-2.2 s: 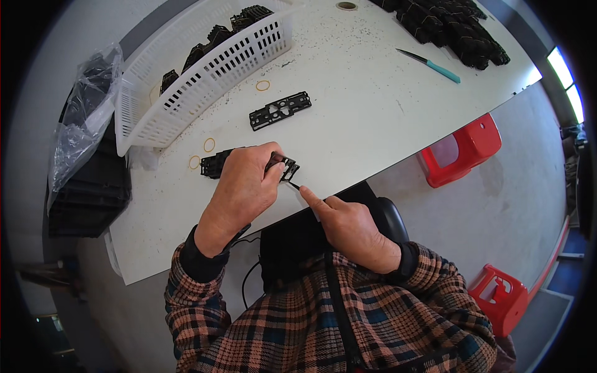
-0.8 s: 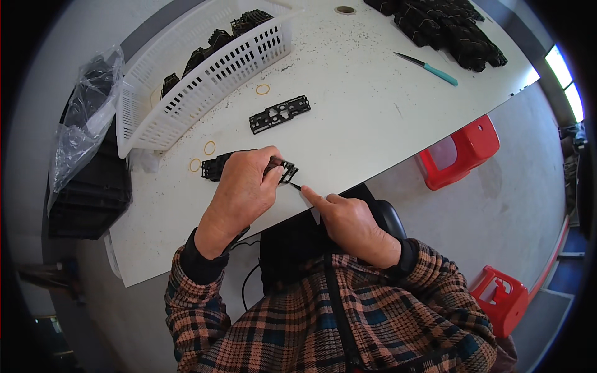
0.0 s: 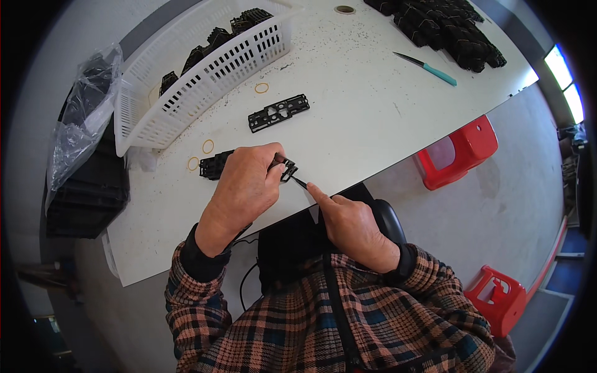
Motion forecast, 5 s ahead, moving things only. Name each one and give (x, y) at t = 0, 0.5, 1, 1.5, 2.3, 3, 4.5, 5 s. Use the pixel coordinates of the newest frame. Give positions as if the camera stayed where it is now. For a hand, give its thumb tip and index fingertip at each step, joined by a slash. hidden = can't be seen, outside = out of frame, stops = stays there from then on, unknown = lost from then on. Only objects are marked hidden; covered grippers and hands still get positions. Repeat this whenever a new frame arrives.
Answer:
black perforated plastic frame: (283, 165) (282, 164) (258, 176) (263, 219) (282, 161) (288, 164) (261, 204) (268, 209)
black craft knife: (304, 185) (304, 184) (350, 180) (357, 178) (311, 187) (300, 188) (337, 191) (342, 187)
left hand: (280, 166)/(277, 163) (278, 165)/(275, 162) (248, 172)/(251, 168) (237, 208)/(248, 201) (279, 162)/(276, 162) (287, 162)/(283, 161) (240, 205)/(248, 199) (248, 214)/(256, 206)
right hand: (329, 210)/(312, 185) (329, 208)/(312, 184) (361, 202)/(355, 174) (368, 199)/(363, 172) (333, 210)/(317, 186) (327, 214)/(308, 189) (348, 206)/(343, 177) (347, 203)/(343, 182)

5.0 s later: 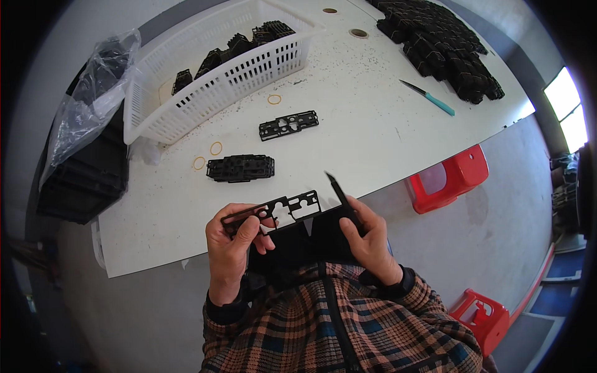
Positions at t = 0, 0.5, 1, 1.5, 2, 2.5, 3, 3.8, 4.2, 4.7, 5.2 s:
black perforated plastic frame: (274, 214) (291, 202) (287, 206) (278, 196) (279, 197) (278, 193) (280, 195) (294, 182) (311, 177) (315, 186) (316, 191)
black craft knife: (343, 200) (317, 156) (313, 148) (315, 152) (324, 151) (361, 143) (354, 125) (348, 124) stops
left hand: (255, 216)/(262, 210) (279, 210)/(280, 199) (274, 213)/(274, 202) (262, 201)/(266, 195) (262, 198)/(266, 194) (260, 197)/(264, 193) (265, 199)/(270, 194) (257, 188)/(272, 184) (255, 186)/(271, 180) (306, 207)/(296, 172) (312, 213)/(306, 175)
right hand: (345, 216)/(342, 196) (316, 194)/(310, 197) (311, 185)/(310, 193) (320, 185)/(312, 194) (325, 183)/(310, 189) (364, 166)/(365, 139) (362, 161)/(364, 135) (327, 165)/(322, 172) (346, 158)/(340, 165) (346, 166)/(343, 171) (341, 169)/(338, 175)

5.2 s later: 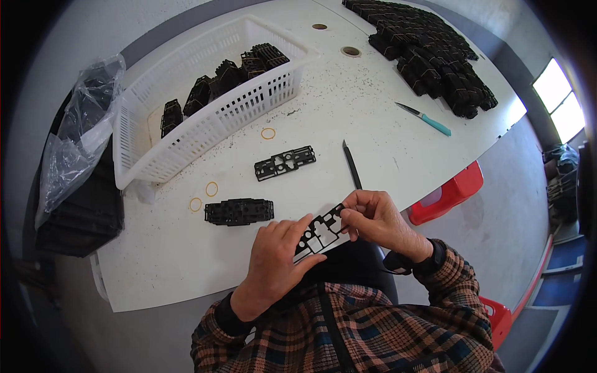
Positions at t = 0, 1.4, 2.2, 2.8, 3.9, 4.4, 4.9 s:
black perforated plastic frame: (318, 234) (282, 160) stops
left hand: (315, 254)/(307, 219) (265, 180)/(266, 152) (261, 184)/(259, 163) stops
right hand: (342, 212)/(340, 216) (309, 170)/(303, 148) (309, 167)/(303, 151) (308, 170)/(303, 154) (309, 168)/(302, 155) (310, 169)/(300, 154) (321, 161)/(308, 143)

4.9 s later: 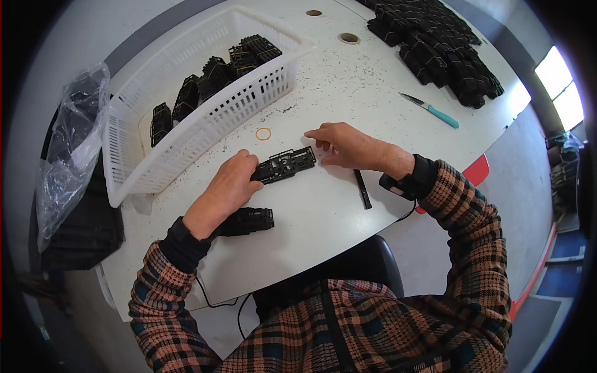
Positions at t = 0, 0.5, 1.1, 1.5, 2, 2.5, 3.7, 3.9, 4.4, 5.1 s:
black perforated plastic frame: (284, 164) (284, 163) (282, 165) (284, 164) (283, 164) (283, 166) (298, 158) (296, 161) (283, 167) (282, 169)
left hand: (257, 186)/(254, 168) (257, 187)/(257, 163) (252, 190)/(252, 162) (256, 186)/(256, 166) (258, 186)/(255, 170) (258, 189)/(256, 171) (238, 182)/(248, 166) (243, 183)/(243, 169) (267, 190)/(258, 173) (261, 190)/(255, 171)
right hand: (323, 160)/(308, 141) (320, 162)/(308, 145) (312, 167)/(302, 143) (316, 162)/(305, 146) (315, 162)/(304, 146) (313, 164)/(305, 149) (324, 160)/(309, 145) (323, 161)/(306, 147) (315, 166)/(300, 151) (311, 176)/(302, 156)

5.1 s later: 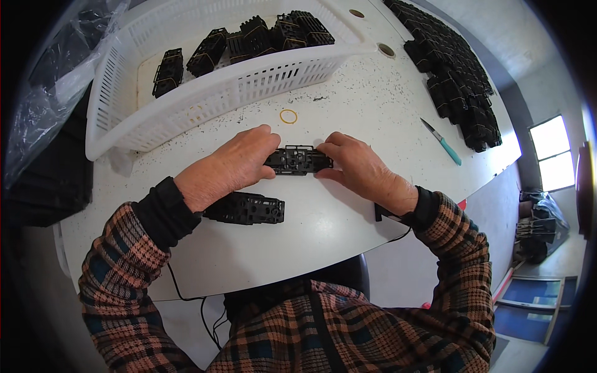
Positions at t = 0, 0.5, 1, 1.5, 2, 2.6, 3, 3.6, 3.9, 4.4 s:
black perforated plastic frame: (243, 208) (243, 208) (243, 208) (243, 208) (243, 208) (242, 202) (248, 209) (290, 240) (309, 237) (326, 234)
left hand: (267, 176)/(267, 153) (269, 175)/(268, 152) (267, 174)/(267, 150) (266, 172)/(267, 146) (244, 158)/(245, 126) (208, 245)/(204, 219) (223, 258)/(211, 228) (284, 256)/(274, 242) (304, 251)/(302, 249) (317, 246)/(314, 249)
right hand: (324, 174)/(320, 151) (325, 173)/(318, 149) (324, 171)/(320, 152) (320, 172)/(318, 145) (276, 220)/(271, 189) (276, 214)/(273, 188) (288, 224)/(288, 195) (320, 258)/(325, 229) (334, 259)/(342, 228) (353, 249)/(352, 226)

